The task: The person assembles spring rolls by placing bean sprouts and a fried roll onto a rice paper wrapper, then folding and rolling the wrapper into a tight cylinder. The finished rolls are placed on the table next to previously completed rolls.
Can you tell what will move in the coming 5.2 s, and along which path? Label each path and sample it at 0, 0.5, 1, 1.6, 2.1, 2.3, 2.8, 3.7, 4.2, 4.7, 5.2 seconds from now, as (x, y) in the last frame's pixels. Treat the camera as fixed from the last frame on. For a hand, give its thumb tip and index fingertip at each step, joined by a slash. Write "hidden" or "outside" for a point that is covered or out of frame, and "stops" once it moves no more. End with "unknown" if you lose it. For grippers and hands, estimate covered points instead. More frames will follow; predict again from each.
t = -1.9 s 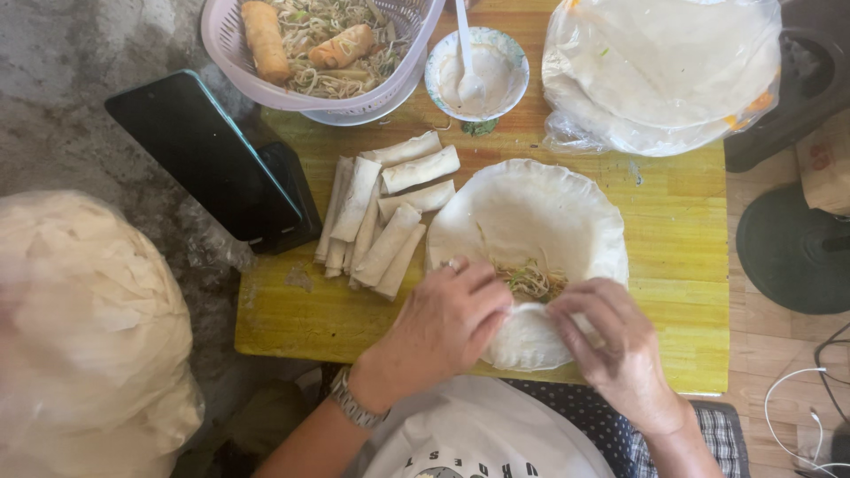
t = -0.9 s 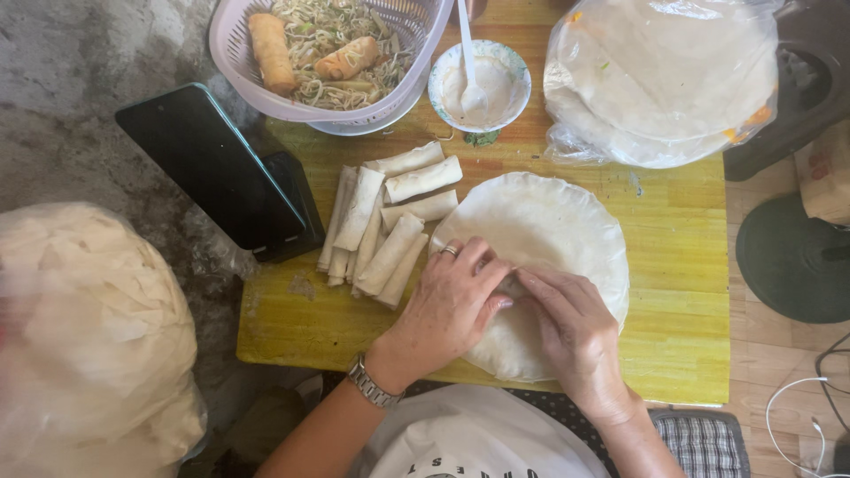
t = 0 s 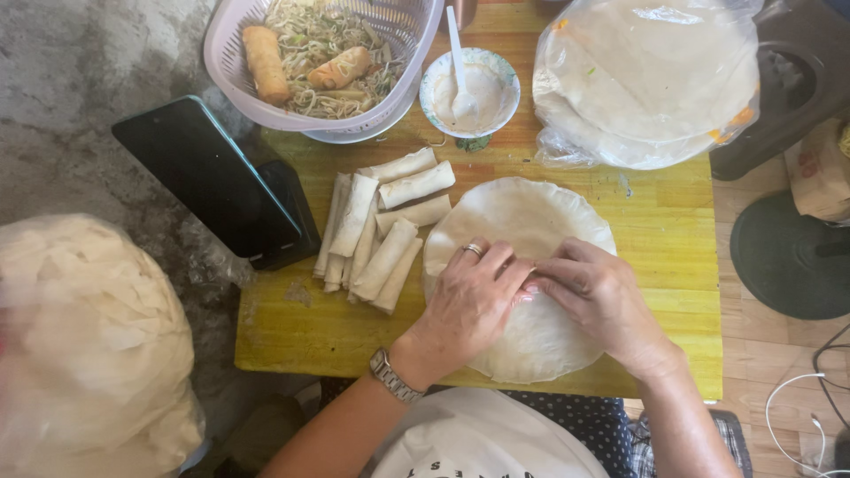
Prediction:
left hand: (521, 296)/(529, 270) (515, 287)/(546, 267) (500, 291)/(520, 271) (477, 271)/(491, 252) (496, 297)/(516, 265) (491, 294)/(507, 261) (490, 301)/(506, 275) (496, 279)/(511, 260) (510, 271)/(522, 243) (516, 253)/(515, 249) (508, 259)/(517, 249)
right hand: (537, 284)/(532, 269) (602, 289)/(607, 277) (554, 289)/(546, 259) (531, 302)/(524, 252) (525, 298)/(526, 258) (527, 300)/(520, 261) (528, 323)/(520, 278) (538, 278)/(527, 254) (552, 285)/(530, 256) (541, 278)/(538, 249) (537, 254)/(527, 238)

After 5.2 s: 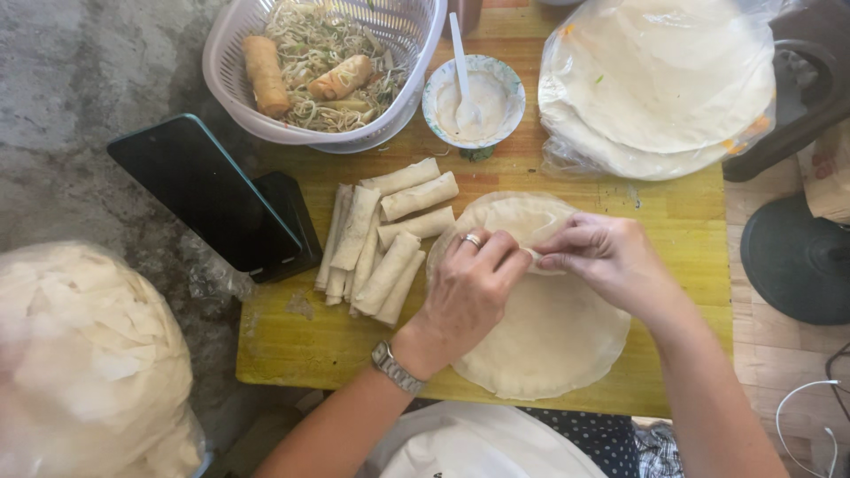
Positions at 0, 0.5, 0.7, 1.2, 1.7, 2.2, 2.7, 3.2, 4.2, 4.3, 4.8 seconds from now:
wrapper for sprout-filled spring roll: (531, 244) (526, 240) (515, 241) (516, 258) (522, 257) (520, 256) (521, 259) (525, 255) (526, 250) (524, 251) (527, 238)
left hand: (512, 270)/(522, 261) (506, 246)/(515, 241) (470, 184)/(487, 157) (468, 167)/(486, 125) (493, 254)/(512, 230) (486, 249)/(491, 245) (509, 248)/(533, 239) (518, 253)/(549, 241) (494, 273)/(516, 251) (494, 269)/(513, 252) (497, 243)/(507, 234)
right hand: (542, 264)/(533, 248) (543, 274)/(533, 239) (556, 285)/(533, 241) (549, 297)/(532, 256) (539, 289)/(530, 255) (541, 292)/(528, 256) (540, 290)/(529, 258) (535, 290)/(530, 259) (543, 270)/(539, 235) (541, 265)/(544, 245) (546, 240)/(543, 222)

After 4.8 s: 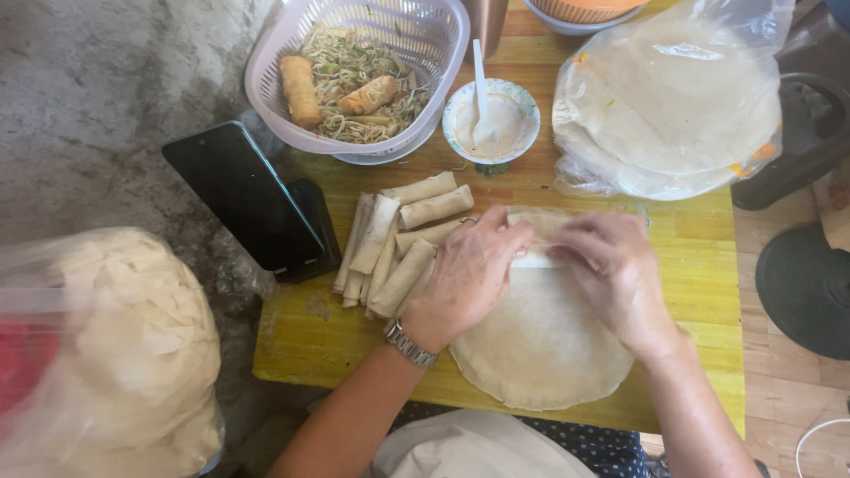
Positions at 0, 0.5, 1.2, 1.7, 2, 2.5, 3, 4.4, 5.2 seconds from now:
wrapper for sprout-filled spring roll: (538, 252) (540, 235) (554, 240) (477, 271) (395, 213) (394, 248) stops
golden fried roll: (368, 96) (368, 96) (368, 96) (368, 96) (368, 96) (368, 96) (404, 80) (538, 325) (541, 328)
left hand: (508, 256)/(519, 248) (517, 250)/(527, 226) (533, 245)/(540, 224) (465, 289)/(473, 262) (416, 236)/(404, 204) (389, 82)/(345, 73) (396, 66)/(394, 50) (510, 323)/(511, 312) (512, 319)/(519, 320)
right hand: (557, 254)/(554, 236) (545, 261)/(543, 215) (554, 254)/(549, 218) (503, 306)/(507, 255) (566, 254)/(573, 220) (581, 251)/(577, 238) (577, 255)/(578, 228) (578, 374)/(576, 348) (571, 381)/(563, 366)

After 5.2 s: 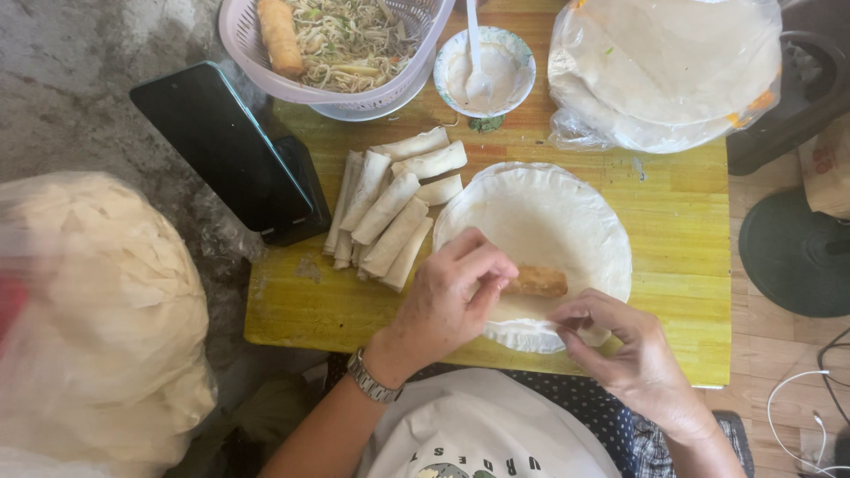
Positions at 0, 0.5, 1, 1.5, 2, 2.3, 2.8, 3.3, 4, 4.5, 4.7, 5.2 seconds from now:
golden fried roll: (534, 281) (534, 281) (534, 281) (534, 281) (534, 281) (534, 281) (534, 281) (534, 281) (534, 281) (534, 281) (541, 242) (486, 200)
round white wrapper: (534, 252) (533, 248) (539, 245) (549, 240) (546, 232) (544, 232) (546, 233) (549, 230) (543, 219) (545, 228) (544, 248) (543, 242)
left hand: (506, 277)/(513, 278) (514, 310)/(509, 308) (510, 276)/(517, 274) (514, 232)/(518, 224) (514, 214)/(509, 205) (508, 197)/(511, 181) (527, 177)/(529, 160) (514, 187)/(524, 166) (495, 193)/(494, 160) (518, 300)/(518, 290) (524, 263)/(519, 241) (485, 235)/(472, 209)
right hand: (563, 338)/(555, 324) (552, 344)/(543, 320) (540, 365)/(523, 343) (539, 376)/(528, 344) (542, 314)/(537, 262) (545, 332)/(532, 293) (497, 349)/(474, 297) (549, 319)/(543, 286) (522, 248)/(521, 209) (555, 297)/(619, 272) (545, 316)/(577, 265) (509, 319)/(518, 302)

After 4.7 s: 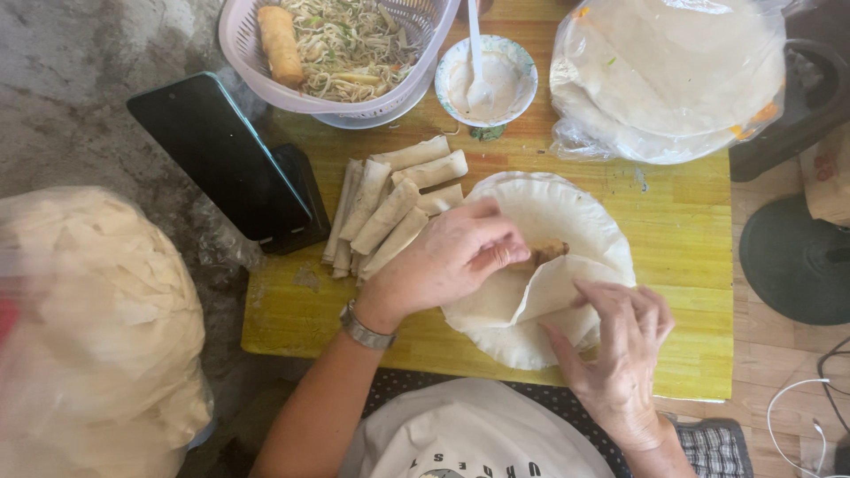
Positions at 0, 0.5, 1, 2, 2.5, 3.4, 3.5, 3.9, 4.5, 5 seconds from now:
golden fried roll: (542, 254) (486, 213) (537, 297) (507, 324) (520, 319) hidden hidden hidden hidden hidden
round white wrapper: (545, 259) (544, 254) (577, 225) (603, 195) stops
round white wrapper: (518, 345) (518, 345) (518, 345) (518, 345) (529, 274) (532, 270) (532, 271) (532, 269) (540, 275) (532, 279)
left hand: (524, 273)/(519, 251) (485, 245)/(472, 219) (532, 317)/(527, 285) (490, 336)/(499, 311) (499, 327)/(509, 308) (505, 369)/(522, 319) (511, 338)/(521, 317) (514, 321)/(516, 314) (522, 290)/(518, 272) (500, 326)/(510, 301)
right hand: (545, 326)/(578, 275) (509, 329)/(518, 313) (629, 149)/(626, 159) (576, 286)/(539, 248) (556, 374)/(545, 351) (568, 356)/(570, 351) (570, 354)/(571, 347) (536, 347)/(543, 314) (525, 344)/(521, 313) (537, 342)/(525, 307)

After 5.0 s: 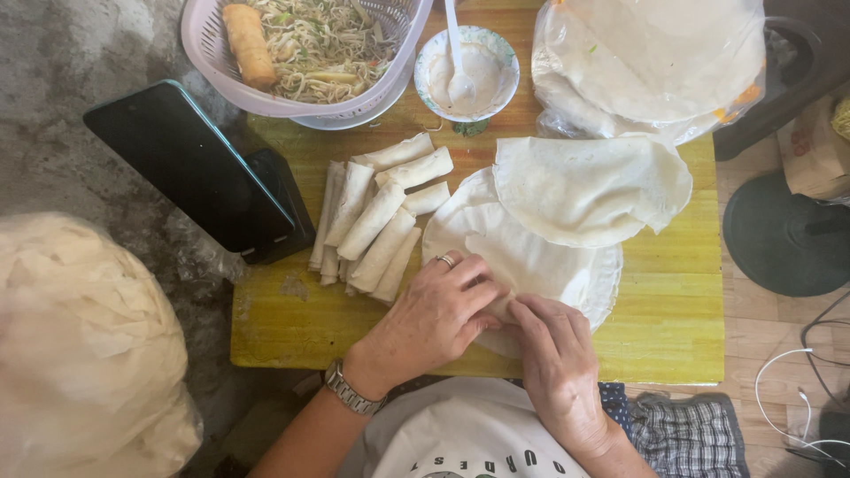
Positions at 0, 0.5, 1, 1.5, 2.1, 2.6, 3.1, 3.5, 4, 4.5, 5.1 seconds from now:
round white wrapper: (525, 275) (520, 278) (514, 280) (505, 282) (506, 282) (506, 280) (506, 278) (511, 277) (512, 275) (514, 269) (511, 259)
left hand: (494, 323)/(503, 297) (499, 335)/(503, 306) (496, 348)/(507, 338) (489, 349)/(502, 335) (494, 346)/(497, 329) (495, 336)/(497, 323) (493, 326)/(491, 314) (487, 310)/(487, 302) (494, 302)/(508, 295) (493, 300)/(507, 293) (503, 291)/(520, 272)
right hand: (532, 336)/(519, 303) (540, 317)/(541, 288) (547, 256)/(539, 220) (524, 360)/(522, 332) (522, 346)/(528, 330) (527, 353)/(518, 324) (523, 335)/(514, 306) (530, 336)/(526, 300) (533, 325)/(530, 292) (540, 323)/(537, 282) (534, 308)/(525, 275)

